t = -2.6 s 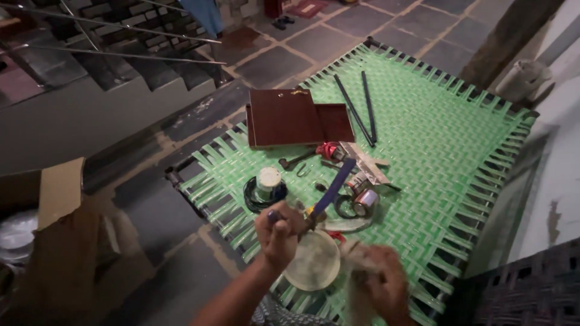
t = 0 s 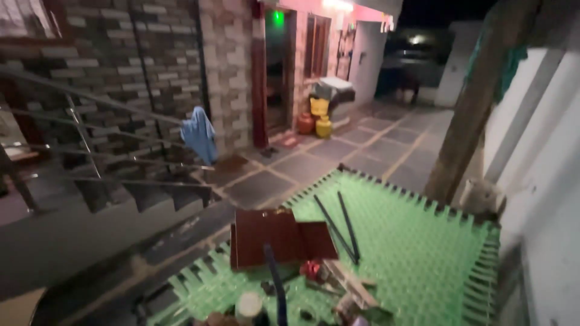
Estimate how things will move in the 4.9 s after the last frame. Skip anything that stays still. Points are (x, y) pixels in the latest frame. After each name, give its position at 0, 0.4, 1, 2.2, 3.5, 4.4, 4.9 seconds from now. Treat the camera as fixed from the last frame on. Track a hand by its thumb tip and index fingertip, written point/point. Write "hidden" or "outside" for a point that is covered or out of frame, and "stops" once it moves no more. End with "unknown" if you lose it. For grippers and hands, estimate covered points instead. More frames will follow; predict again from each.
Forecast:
blue-handled pliers: hidden (313, 298) outside outside (228, 325) outside outside
beige cloth rag: hidden outside (369, 323) outside outside outside outside

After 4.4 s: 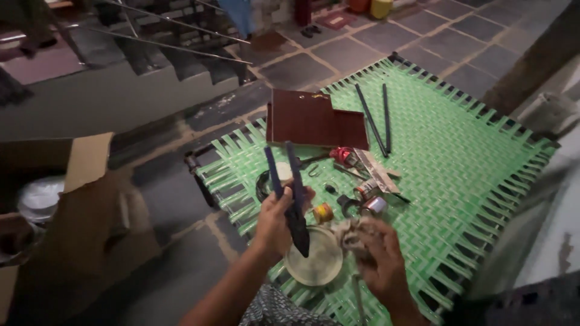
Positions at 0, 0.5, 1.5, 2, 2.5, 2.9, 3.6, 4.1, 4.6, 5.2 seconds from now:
blue-handled pliers: (291, 206) (293, 219) (307, 252) (289, 237) (271, 223) (300, 221) (254, 213) (256, 189) (279, 206) (308, 170)
beige cloth rag: (352, 235) (319, 263) (371, 191) (416, 266) (356, 215) (300, 236) (318, 215) (250, 187) (271, 187) (330, 171)
left hand: (288, 188)/(299, 181) (288, 192)/(302, 198) (307, 229)/(314, 237) unknown
right hand: (354, 254)/(350, 230) (348, 263)/(336, 248) (382, 194)/(375, 186) (442, 276)/(439, 271) (368, 231)/(371, 214) (290, 252)/(294, 236) (330, 210)/(329, 196) (234, 210)/(235, 194) (269, 202)/(265, 193) (313, 183)/(315, 179)

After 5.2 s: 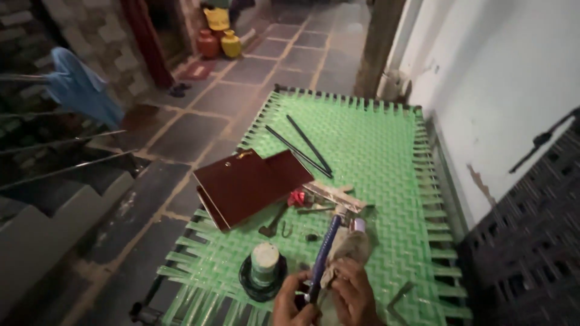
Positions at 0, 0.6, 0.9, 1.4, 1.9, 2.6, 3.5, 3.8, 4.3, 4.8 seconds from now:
blue-handled pliers: (321, 264) (330, 282) (332, 284) (338, 309) outside outside outside outside (432, 320) (432, 320)
beige cloth rag: (347, 254) (352, 266) (367, 264) (352, 289) (388, 284) outside outside outside outside (310, 303)
left hand: (313, 306)/(314, 276) (325, 325)/(321, 291) outside/(324, 299) outside outside outside outside outside outside (272, 259)/(271, 255)
right hand: (339, 277)/(340, 273) (351, 276)/(350, 268) (378, 266)/(377, 262) (352, 298)/(349, 289) (409, 285)/(399, 276) outside outside outside outside/(375, 324) (318, 291)/(320, 289)

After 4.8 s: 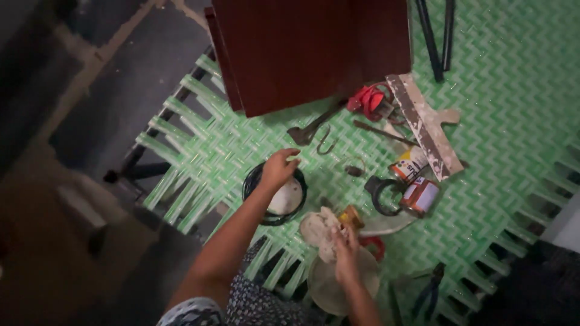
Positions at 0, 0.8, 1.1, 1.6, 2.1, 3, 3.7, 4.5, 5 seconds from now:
beige cloth rag: (322, 230) (335, 231) (341, 249) (376, 291) (390, 291) (406, 276) stops
metal S-hook: (327, 141) (327, 147) (355, 169) (349, 249) (351, 301) (355, 265) (337, 260) (318, 247) (318, 247)
round shallow lid: (343, 281) (343, 281) (343, 281) (343, 281) (343, 281) (343, 281) (343, 281) (319, 256) (319, 256)
small red wire coil: (372, 248) (372, 248) (372, 248) (372, 248) (372, 248) (372, 248) (372, 248) (379, 247) (376, 284)
left hand: (298, 160)/(298, 151) (324, 160)/(322, 157) (338, 181)/(336, 182) (337, 257)/(336, 253) (333, 303)/(330, 300) (338, 263)/(335, 262) (328, 268)/(319, 258) (301, 252)/(293, 236) (350, 273)/(350, 269)
right hand: (337, 229)/(339, 220) (341, 232)/(339, 229) (349, 244)/(347, 238) (399, 287)/(388, 282) (411, 287)/(406, 286) (366, 259)/(366, 251) (347, 266)/(353, 252) (367, 257)/(368, 248) (375, 276)/(368, 268)

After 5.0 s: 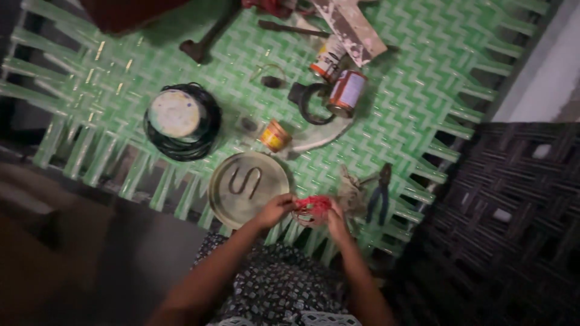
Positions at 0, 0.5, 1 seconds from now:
beige cloth rag: (351, 195) (346, 189) (305, 208)
small red wire coil: (313, 208) (297, 207) hidden
left hand: (297, 207)/(297, 204) (297, 205)/(292, 195) (304, 214)/(308, 211)
right hand: (326, 205)/(318, 200) (347, 192)/(349, 189) (320, 231)/(316, 218)

